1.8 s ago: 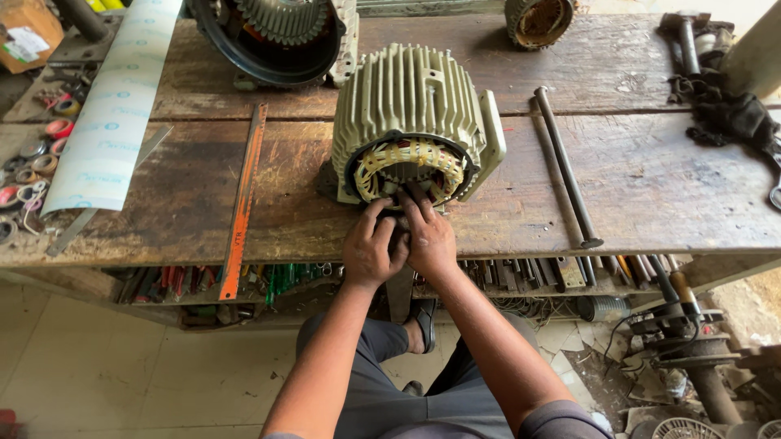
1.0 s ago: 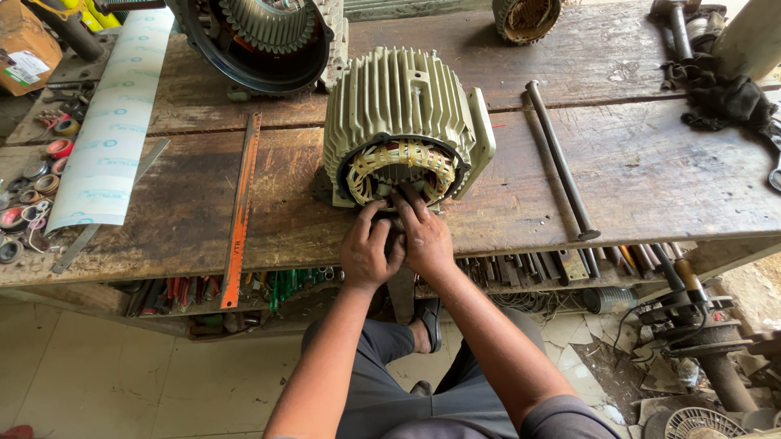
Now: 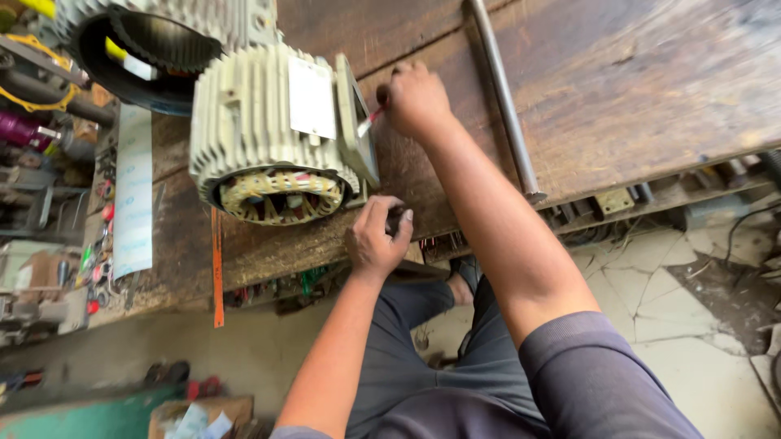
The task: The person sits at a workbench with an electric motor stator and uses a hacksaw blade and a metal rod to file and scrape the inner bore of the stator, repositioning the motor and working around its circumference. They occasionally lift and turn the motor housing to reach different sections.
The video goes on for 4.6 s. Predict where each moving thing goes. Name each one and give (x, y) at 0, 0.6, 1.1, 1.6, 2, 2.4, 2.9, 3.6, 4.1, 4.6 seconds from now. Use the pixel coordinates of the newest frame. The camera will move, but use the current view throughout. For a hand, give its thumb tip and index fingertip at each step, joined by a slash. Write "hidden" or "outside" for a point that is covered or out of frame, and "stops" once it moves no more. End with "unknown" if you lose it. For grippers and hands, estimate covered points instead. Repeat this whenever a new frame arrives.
red motor lead wires: (373, 118) (361, 109) (355, 108) (363, 108) (360, 116) (362, 121) (357, 141) (351, 132) (348, 125) (350, 122)
right hand: (387, 102)/(380, 100) (375, 100)/(380, 94) (365, 106)/(375, 106) (384, 101)/(379, 99) (376, 120)/(371, 117) (362, 120)/(362, 114) (356, 124)/(350, 118) (363, 140)/(354, 128) (364, 148)/(350, 141) (369, 142)/(357, 131)

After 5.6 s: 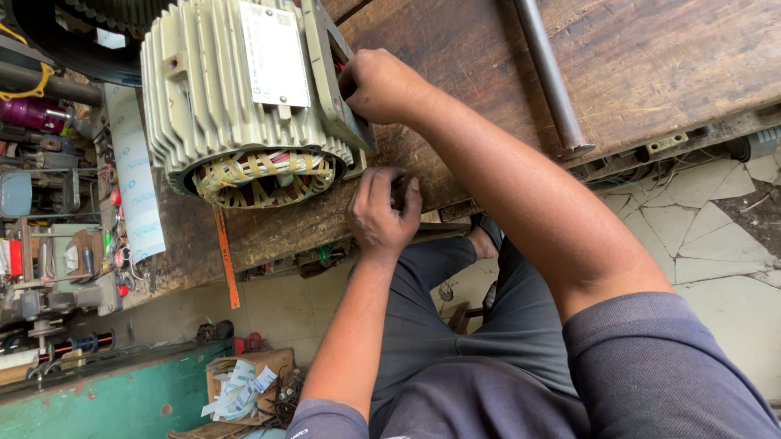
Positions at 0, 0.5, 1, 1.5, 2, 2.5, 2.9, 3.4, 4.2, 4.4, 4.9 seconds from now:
red motor lead wires: (340, 71) (349, 85) hidden hidden hidden hidden hidden hidden hidden hidden hidden
left hand: (411, 178)/(400, 175) (412, 179)/(401, 174) (363, 208)/(353, 200) (277, 200)/(283, 202) (273, 179)/(279, 176) (287, 162)/(303, 157) (290, 166)/(302, 157) (284, 170)/(298, 167) (289, 169)/(296, 164) (288, 169)/(291, 162) (267, 163)/(267, 161)
right hand: (354, 98)/(346, 93) (378, 47)/(383, 45) (381, 12)/(395, 16) (380, 169)/(385, 170) (390, 164)/(399, 164) (403, 144)/(410, 144) (399, 151)/(408, 149) (320, 37)/(341, 32) (238, 17)/outside (251, 7)/outside outside

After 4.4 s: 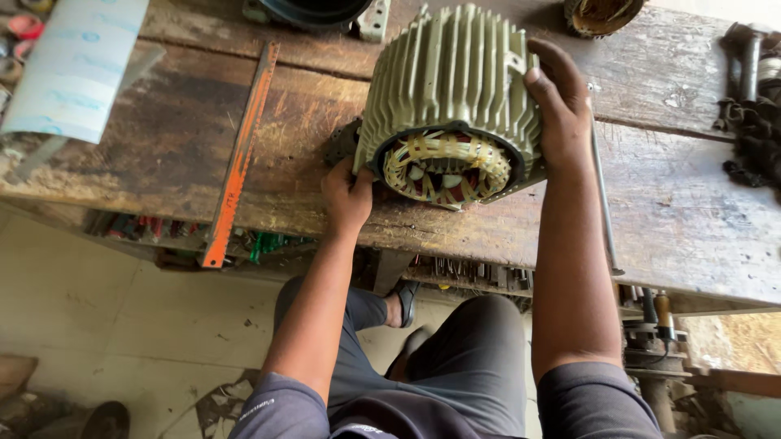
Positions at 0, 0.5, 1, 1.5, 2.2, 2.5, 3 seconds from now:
dark round metal flange: (343, 144) (343, 144) (343, 144) (361, 148) (388, 183) stops
left hand: (364, 166)/(367, 162) (390, 157)/(385, 154) (381, 159)/(377, 162) (364, 147)/(356, 130) (355, 156)/(357, 131) (369, 149)/(366, 127) (374, 153)/(366, 128)
right hand: (530, 76)/(533, 45) (588, 96)/(582, 58) (574, 99)/(571, 59) (579, 103)/(574, 63) (587, 98)/(581, 65) (591, 91)/(579, 65) (582, 77)/(563, 57)

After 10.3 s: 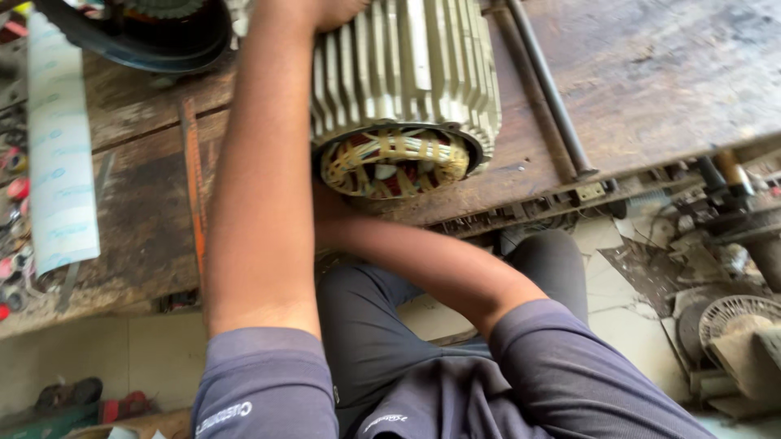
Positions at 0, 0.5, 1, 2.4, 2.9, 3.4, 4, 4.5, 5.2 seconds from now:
ribbed green motor stator: hidden hidden (369, 95) hidden hidden (387, 109) (395, 126) (390, 130) (393, 137)
dark round metal flange: hidden (478, 261) (505, 117) (509, 119) (505, 121) (514, 146) (514, 146) (514, 146) (504, 141)
right hand: (272, 244)/(263, 202) (490, 304)/(478, 216) (493, 159)/(504, 80) (489, 161)/(525, 87) (488, 157)/(527, 91) (508, 143)/(538, 94) (518, 74)/(520, 40) (516, 90)/(519, 69) (507, 108)/(516, 83)

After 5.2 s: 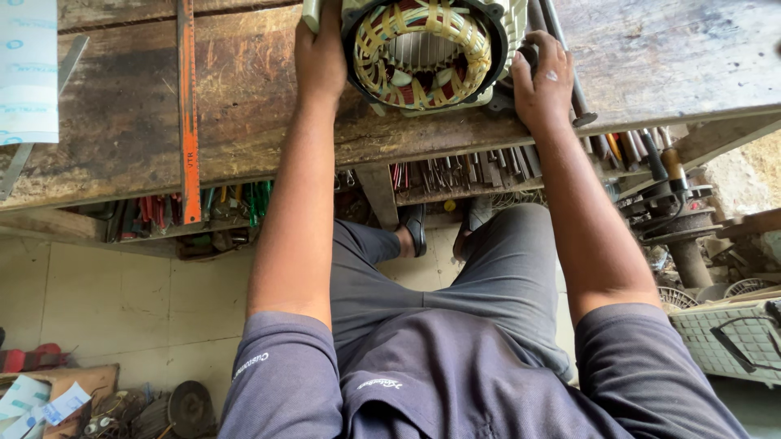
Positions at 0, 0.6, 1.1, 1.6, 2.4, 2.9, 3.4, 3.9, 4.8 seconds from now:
orange hacksaw blade: (188, 107) (188, 107) (220, 153) (243, 172) (373, 242) (401, 183) (417, 155) stops
metal rod with flared end: (560, 39) (560, 39) (560, 39) (555, 27) (602, 211) (482, 247) (468, 190) (466, 177) (467, 169)
left hand: outside (286, 133)/(274, 135) (241, 219)/(216, 208) (248, 244)/(253, 236) (353, 271)/(361, 280) (396, 161)/(405, 190) (412, 120)/(423, 140) stops
right hand: (519, 53)/(530, 31) (415, 140)/(420, 135) (455, 145)/(460, 149) (549, 50)/(578, 26) (563, 268)/(585, 227) (485, 283)/(495, 224) (467, 225)/(481, 173) (465, 216)/(479, 166) (467, 214)/(481, 168)

